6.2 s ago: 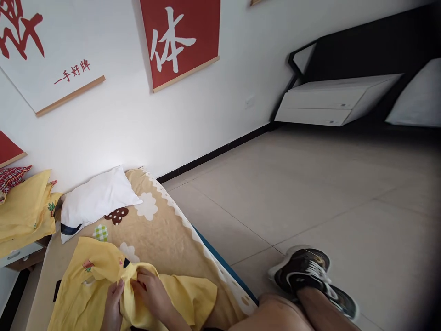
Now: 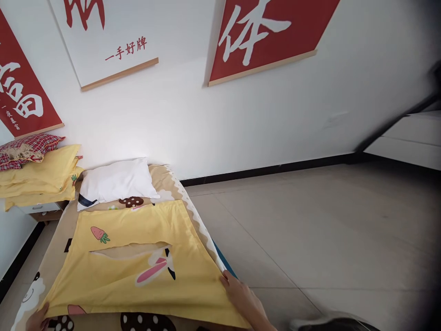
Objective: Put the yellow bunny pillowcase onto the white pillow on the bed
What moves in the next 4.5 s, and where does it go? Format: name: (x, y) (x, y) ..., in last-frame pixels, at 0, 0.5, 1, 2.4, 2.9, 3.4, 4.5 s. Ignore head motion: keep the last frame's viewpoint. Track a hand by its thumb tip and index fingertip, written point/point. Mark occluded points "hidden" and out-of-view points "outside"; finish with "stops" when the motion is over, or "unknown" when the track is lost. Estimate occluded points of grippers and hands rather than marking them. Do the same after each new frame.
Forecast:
yellow bunny pillowcase: (134, 265) (140, 255) stops
right hand: (223, 277)/(223, 285) (140, 279)/(131, 263) (178, 272)/(172, 256) (115, 227)/(112, 217) (173, 213)/(175, 208) (138, 217)/(136, 210) (180, 234)/(181, 225)

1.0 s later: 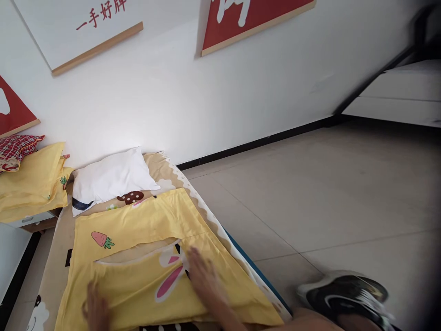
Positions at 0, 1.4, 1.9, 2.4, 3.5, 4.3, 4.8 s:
left hand: (105, 298)/(106, 279) (102, 226)/(104, 217) (102, 226)/(103, 216) (103, 227)/(103, 216) stops
right hand: (192, 271)/(183, 253) (116, 230)/(112, 220) (176, 204)/(177, 197) (139, 214)/(136, 207) (187, 226)/(186, 216) (151, 271)/(143, 253) (154, 270)/(144, 253)

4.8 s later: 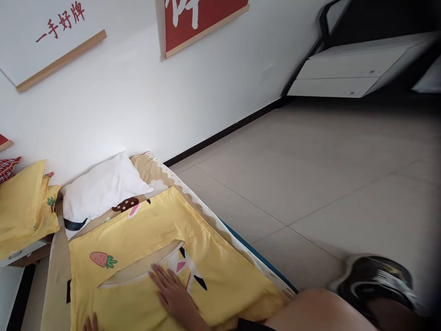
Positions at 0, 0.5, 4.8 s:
white pillow: (103, 190) (103, 190) outside
right hand: (163, 290)/(149, 273) (203, 265)/(192, 257) unknown

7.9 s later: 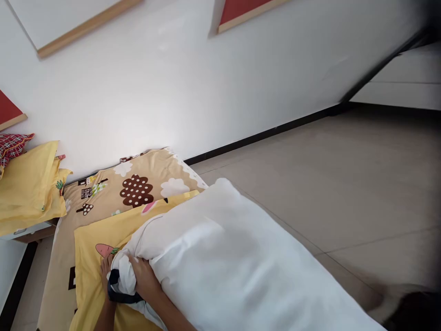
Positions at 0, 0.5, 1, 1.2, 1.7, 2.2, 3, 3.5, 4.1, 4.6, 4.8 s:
yellow bunny pillowcase: (100, 257) (99, 256) (147, 267) hidden hidden hidden hidden hidden hidden hidden outside
white pillow: (227, 267) (239, 267) (325, 325) hidden hidden hidden hidden hidden hidden hidden hidden
left hand: (115, 262)/(115, 253) (111, 249)/(114, 253) (180, 273)/(189, 284) unknown
right hand: (134, 275)/(127, 253) (143, 276)/(133, 256) (172, 259)/(160, 259) (238, 271)/(209, 257) outside unknown

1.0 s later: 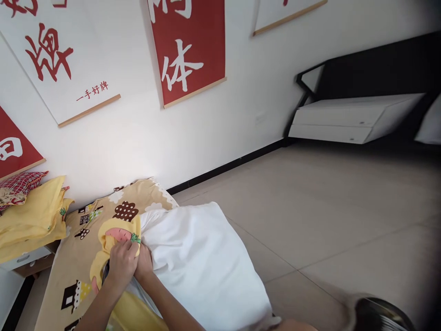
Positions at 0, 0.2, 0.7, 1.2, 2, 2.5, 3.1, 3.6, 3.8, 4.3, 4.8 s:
yellow bunny pillowcase: (114, 244) (108, 207) (127, 227) (150, 246) (167, 222) (165, 227) (173, 229) (179, 226) (175, 225) (171, 224) (172, 222)
white pillow: (196, 267) (194, 261) (177, 325) (134, 314) (177, 298) (177, 309) (185, 303) (212, 300) (213, 286) (208, 279) (207, 276)
left hand: (129, 244)/(135, 252) (131, 223)/(137, 227) (170, 259)/(178, 260) outside (106, 251)/(137, 238) (137, 252)/(132, 268) (136, 253)/(139, 246) (135, 252)/(133, 247) (134, 247)/(134, 250) (130, 248)/(133, 247) (142, 256)/(132, 262)
right hand: (132, 245)/(126, 247) (131, 219)/(127, 219) (160, 259)/(162, 255) (218, 304)/(204, 269) (220, 247)/(206, 248) (223, 254)/(212, 254) (225, 258)/(215, 248) (182, 314)/(170, 279) (160, 289)/(142, 259) (171, 286)/(150, 269) (165, 292)/(151, 268)

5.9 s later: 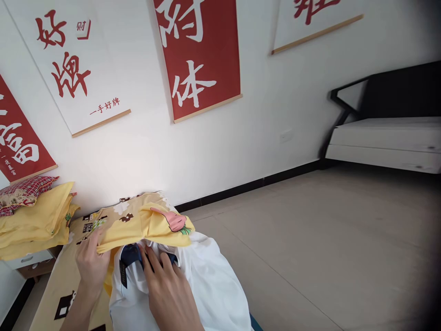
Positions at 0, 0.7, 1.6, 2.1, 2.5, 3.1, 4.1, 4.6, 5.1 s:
yellow bunny pillowcase: (143, 228) (141, 219) (129, 237) (128, 239) (127, 242) (126, 246) (135, 227) (130, 230) (143, 230)
white pillow: (186, 285) (181, 278) (188, 281) (193, 284) (185, 309) (147, 309) (161, 301) (155, 308) hidden
left hand: (101, 239)/(104, 234) (111, 241)/(117, 235) (107, 252)/(100, 242) unknown
right hand: (163, 273)/(143, 243) (121, 267)/(120, 262) (133, 260)/(121, 258) (129, 274)/(124, 279) (195, 258)/(188, 225) (186, 255)/(183, 256) (212, 221)/(188, 206) (188, 231)/(168, 233) (233, 268)/(205, 256)

